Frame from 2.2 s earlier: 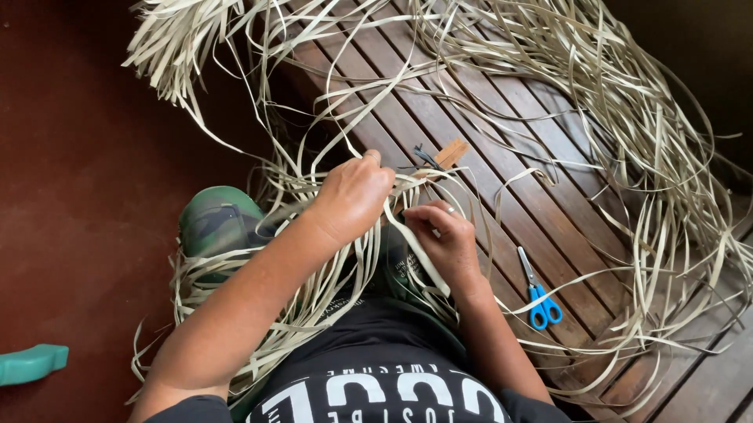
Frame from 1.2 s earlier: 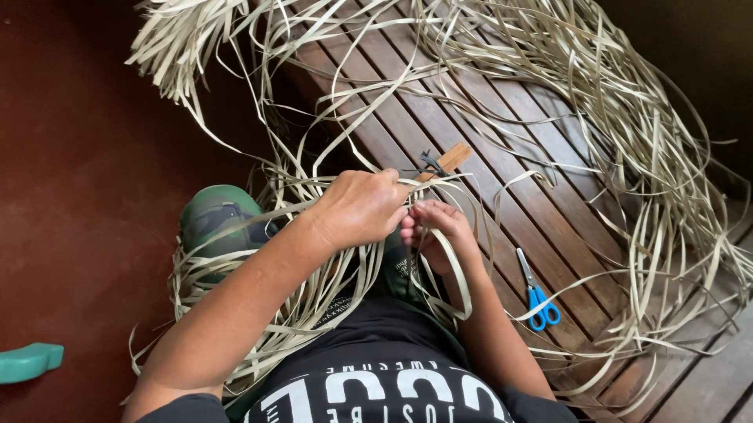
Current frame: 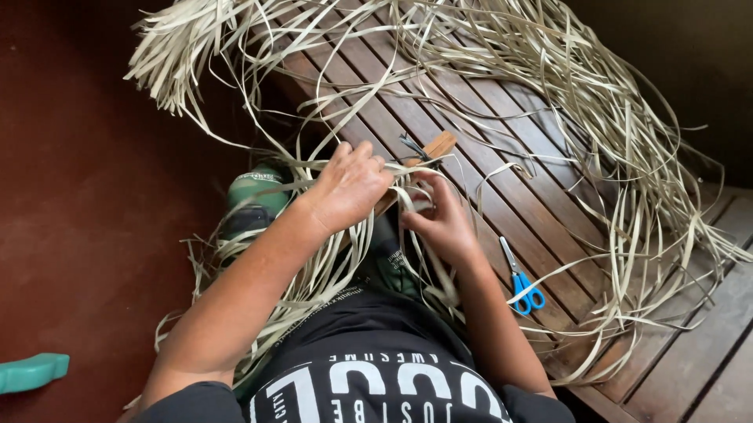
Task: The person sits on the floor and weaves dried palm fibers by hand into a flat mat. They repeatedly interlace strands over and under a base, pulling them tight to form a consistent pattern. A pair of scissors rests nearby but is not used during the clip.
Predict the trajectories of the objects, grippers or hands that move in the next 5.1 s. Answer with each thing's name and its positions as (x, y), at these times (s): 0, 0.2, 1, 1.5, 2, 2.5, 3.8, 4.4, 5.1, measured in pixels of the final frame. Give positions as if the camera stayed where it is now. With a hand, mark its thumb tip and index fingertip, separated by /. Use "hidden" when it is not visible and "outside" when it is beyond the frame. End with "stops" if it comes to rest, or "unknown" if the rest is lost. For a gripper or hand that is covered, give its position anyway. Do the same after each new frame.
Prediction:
partly woven palm fiber mat: (320, 261) (319, 260) (310, 261) (312, 253) (310, 254) (311, 250) (310, 245) (309, 232) (302, 232)
left hand: (378, 184)/(379, 189) (380, 189)/(383, 194) (378, 193)/(377, 196) (392, 190)/(378, 196) (381, 202)/(377, 203) (377, 192)/(369, 199) (379, 199)/(377, 206) (386, 194)/(390, 196) (379, 202)/(379, 205)
right hand: (401, 217)/(416, 173) (385, 200)/(400, 170) (393, 204)/(405, 182) (401, 208)/(402, 200) (350, 231)/(344, 228) (380, 271)/(371, 263) (397, 303)/(397, 279) (477, 337)/(479, 302) (419, 196)/(411, 198)

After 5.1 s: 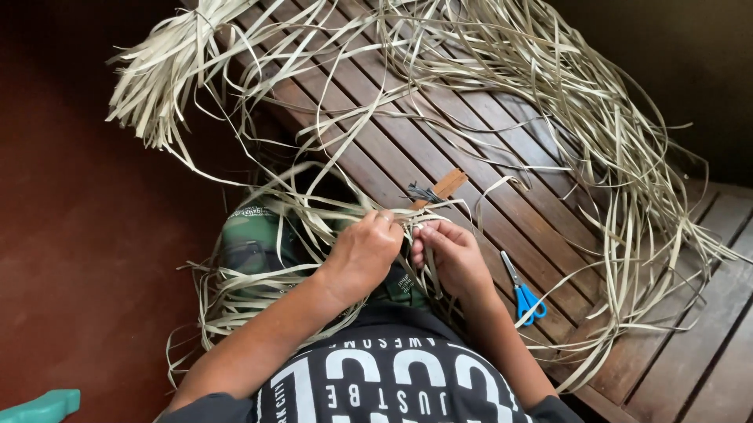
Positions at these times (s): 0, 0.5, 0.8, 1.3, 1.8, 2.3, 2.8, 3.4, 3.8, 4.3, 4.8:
left hand: (387, 238)/(387, 242) (396, 230)/(390, 234) (398, 227)/(394, 231) (397, 229)/(385, 237) (398, 232)/(388, 239) (397, 232)/(392, 234) (398, 227)/(393, 233) (405, 222)/(390, 225) (399, 230)/(399, 235) (403, 227)/(379, 244) (401, 240)/(394, 230)
right hand: (425, 229)/(417, 230) (502, 280)/(489, 276) (471, 231)/(454, 229) (441, 234)/(436, 221) (456, 227)/(462, 214) (421, 277)/(411, 260) (405, 250)/(402, 243) (406, 249)/(405, 242) (411, 233)/(407, 230) (450, 326)/(440, 296) (409, 223)/(413, 219)

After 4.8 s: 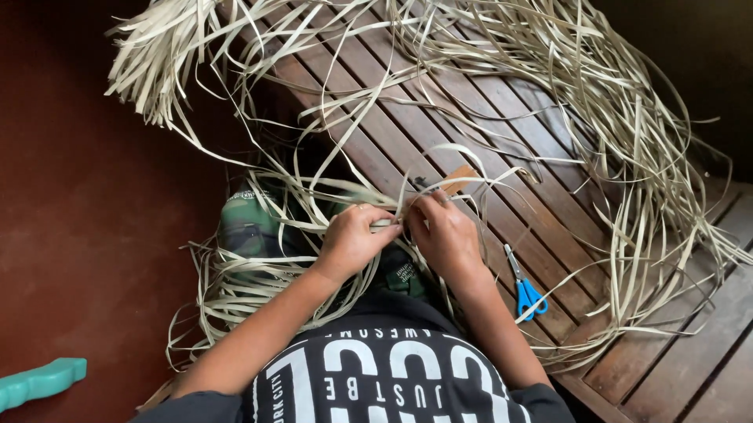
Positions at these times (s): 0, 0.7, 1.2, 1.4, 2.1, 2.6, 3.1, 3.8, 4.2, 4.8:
left hand: (399, 229)/(393, 218) (400, 226)/(402, 231) (403, 225)/(408, 224) (404, 214)/(404, 217) (405, 254)/(409, 241) (275, 275)/(176, 216) (396, 289)/(400, 290) (352, 280)/(347, 293) (102, 218)/outside (399, 219)/(385, 220)
right hand: (409, 212)/(413, 208) (411, 195)/(413, 202) (409, 205)/(413, 206) (435, 203)/(436, 205) (395, 241)/(394, 234) (385, 240)/(392, 227) (408, 226)/(392, 215) (396, 225)/(391, 209) (409, 224)/(417, 217) (417, 228)/(413, 224)

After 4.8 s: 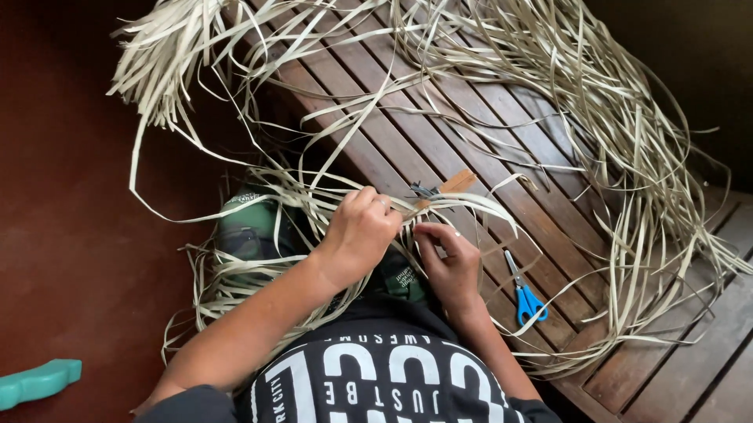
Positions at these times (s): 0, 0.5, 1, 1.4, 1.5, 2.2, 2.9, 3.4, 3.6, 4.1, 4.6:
right hand: (420, 233)/(417, 229) (412, 229)/(417, 220) (409, 234)/(416, 220) (413, 243)/(409, 242) (404, 253)/(400, 243) (402, 245)/(399, 244) (428, 251)/(443, 247) (414, 248)/(413, 244) (410, 263)/(411, 252) (399, 248)/(396, 243) (488, 232)/(497, 218)

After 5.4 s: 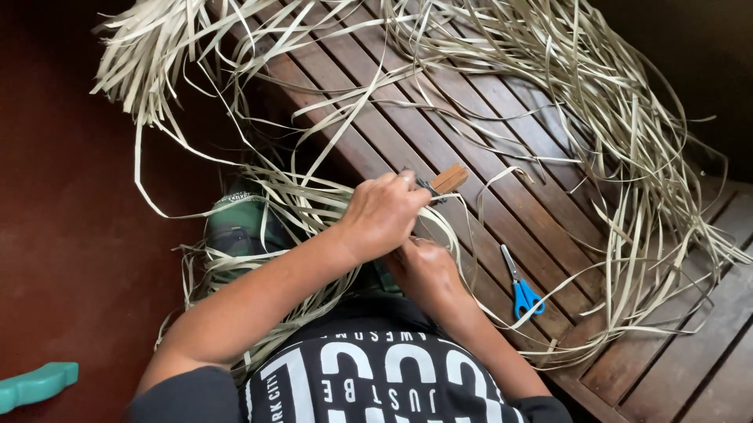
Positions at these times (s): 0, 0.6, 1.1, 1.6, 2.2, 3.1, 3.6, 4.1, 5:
left hand: (413, 208)/(414, 208) (378, 210)/(373, 203) (381, 173)/(375, 158) (373, 208)/(372, 200) (394, 223)/(389, 213) (403, 202)/(380, 201) (260, 209)/(234, 124) (383, 205)/(387, 204) (380, 208)/(377, 205)
right hand: (388, 253)/(398, 252) (416, 224)/(414, 216) (409, 205)/(413, 204) (404, 200)/(414, 191) (406, 199)/(416, 202) (400, 221)/(400, 218) (401, 215)/(397, 209) (403, 209)/(397, 209) (400, 208)/(392, 208)

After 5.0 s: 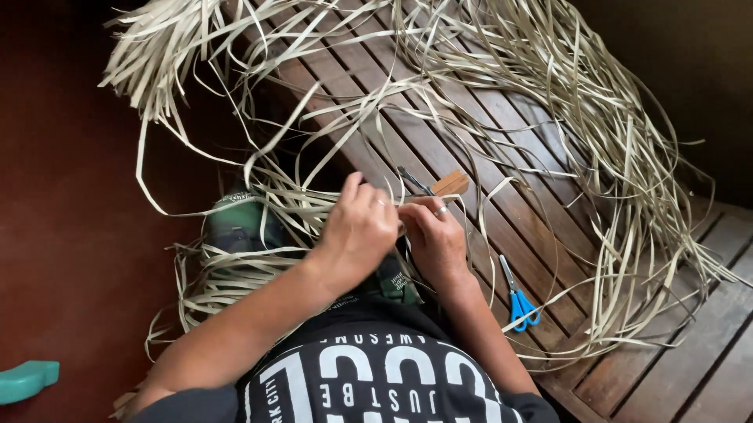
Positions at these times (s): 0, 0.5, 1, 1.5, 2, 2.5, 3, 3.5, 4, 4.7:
left hand: (389, 211)/(386, 208) (399, 223)/(387, 232) (397, 231)/(391, 236) (385, 230)/(383, 238) (387, 230)/(386, 236) (388, 229)/(389, 234) (382, 218)/(383, 225) (391, 215)/(381, 235) (396, 221)/(389, 230) (387, 227)/(384, 229)
right hand: (407, 213)/(400, 212) (423, 207)/(435, 175) (390, 248)/(390, 246) (414, 229)/(408, 229) (419, 234)/(417, 239) (402, 234)/(406, 226) (406, 228)/(406, 224) (407, 224)/(405, 224) (401, 222)/(403, 224) (400, 254)/(409, 246)

